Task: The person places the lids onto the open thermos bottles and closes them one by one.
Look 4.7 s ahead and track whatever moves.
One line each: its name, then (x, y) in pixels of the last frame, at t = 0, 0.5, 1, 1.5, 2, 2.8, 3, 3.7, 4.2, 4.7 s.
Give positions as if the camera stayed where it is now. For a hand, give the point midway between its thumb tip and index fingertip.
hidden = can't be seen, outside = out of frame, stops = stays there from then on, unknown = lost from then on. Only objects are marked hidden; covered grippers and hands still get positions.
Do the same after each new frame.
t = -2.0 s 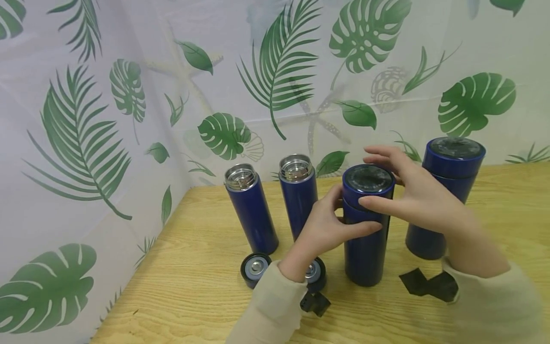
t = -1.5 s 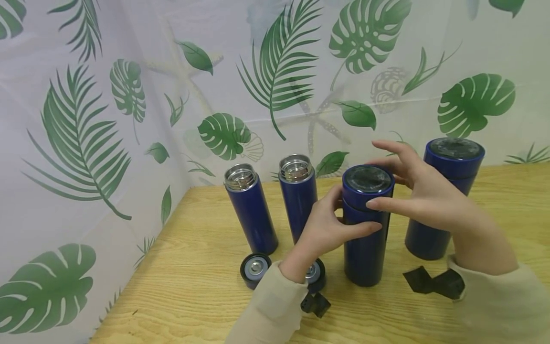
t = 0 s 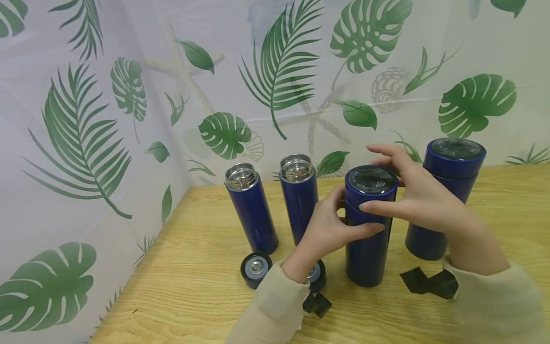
blue thermos bottle: (368, 247) (369, 248) (369, 249) (361, 243) (358, 242) (362, 255) (361, 254) (356, 242) (358, 253) (359, 250)
blue thermos lid with black top: (371, 186) (373, 188) (372, 188) (363, 183) (360, 182) (365, 194) (364, 194) (358, 183) (359, 193) (360, 190)
left hand: (371, 203) (372, 205) (373, 202) (367, 198) (366, 197) (366, 211) (367, 210) (362, 199) (361, 210) (365, 205)
right hand: (365, 176) (366, 179) (368, 176) (357, 172) (353, 172) (362, 179) (363, 176) (354, 166) (360, 179) (358, 177)

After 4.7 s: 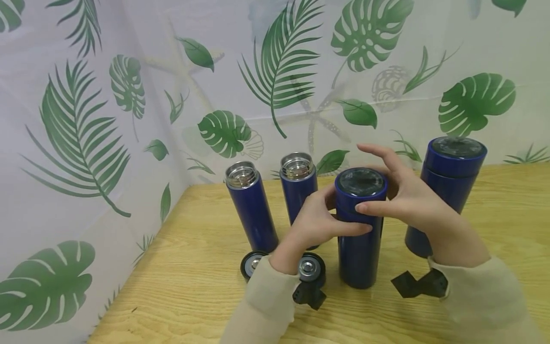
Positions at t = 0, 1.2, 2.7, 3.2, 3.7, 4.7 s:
blue thermos bottle: (359, 248) (355, 239) (351, 236) (352, 234) (352, 237) (351, 240)
blue thermos lid with black top: (361, 188) (354, 182) (351, 178) (357, 177) (356, 179) (353, 182)
left hand: (366, 203) (360, 197) (354, 194) (356, 191) (356, 197) (362, 199)
right hand: (360, 176) (351, 171) (351, 169) (357, 163) (356, 166) (347, 177)

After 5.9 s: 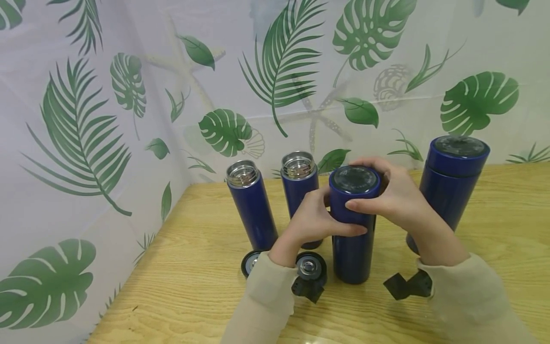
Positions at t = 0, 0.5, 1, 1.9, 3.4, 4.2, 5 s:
blue thermos bottle: (352, 245) (358, 236) (363, 225) (368, 215) stops
blue thermos lid with black top: (355, 186) (360, 177) (365, 165) (371, 155) stops
left hand: (362, 207) (363, 195) (367, 185) (365, 176) (299, 226) (298, 231) (301, 234)
right hand: (350, 183) (368, 167) (397, 155) (398, 154) (332, 194) (304, 226) (302, 248)

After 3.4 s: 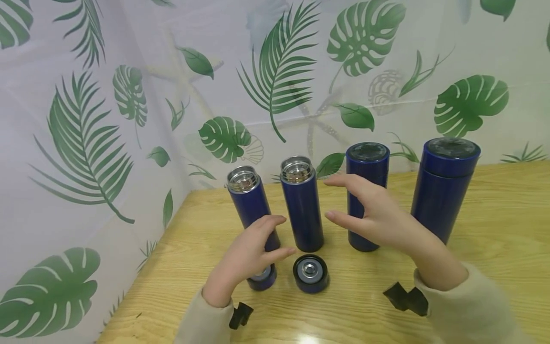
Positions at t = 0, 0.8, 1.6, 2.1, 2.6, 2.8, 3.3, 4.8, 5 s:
left hand: (298, 228) (297, 233) (300, 236) (302, 238) (301, 240) (301, 241) (301, 240) (301, 217) (299, 205)
right hand: (330, 196) (303, 229) (302, 250) (302, 261) (304, 267) (305, 268) (310, 272) stops

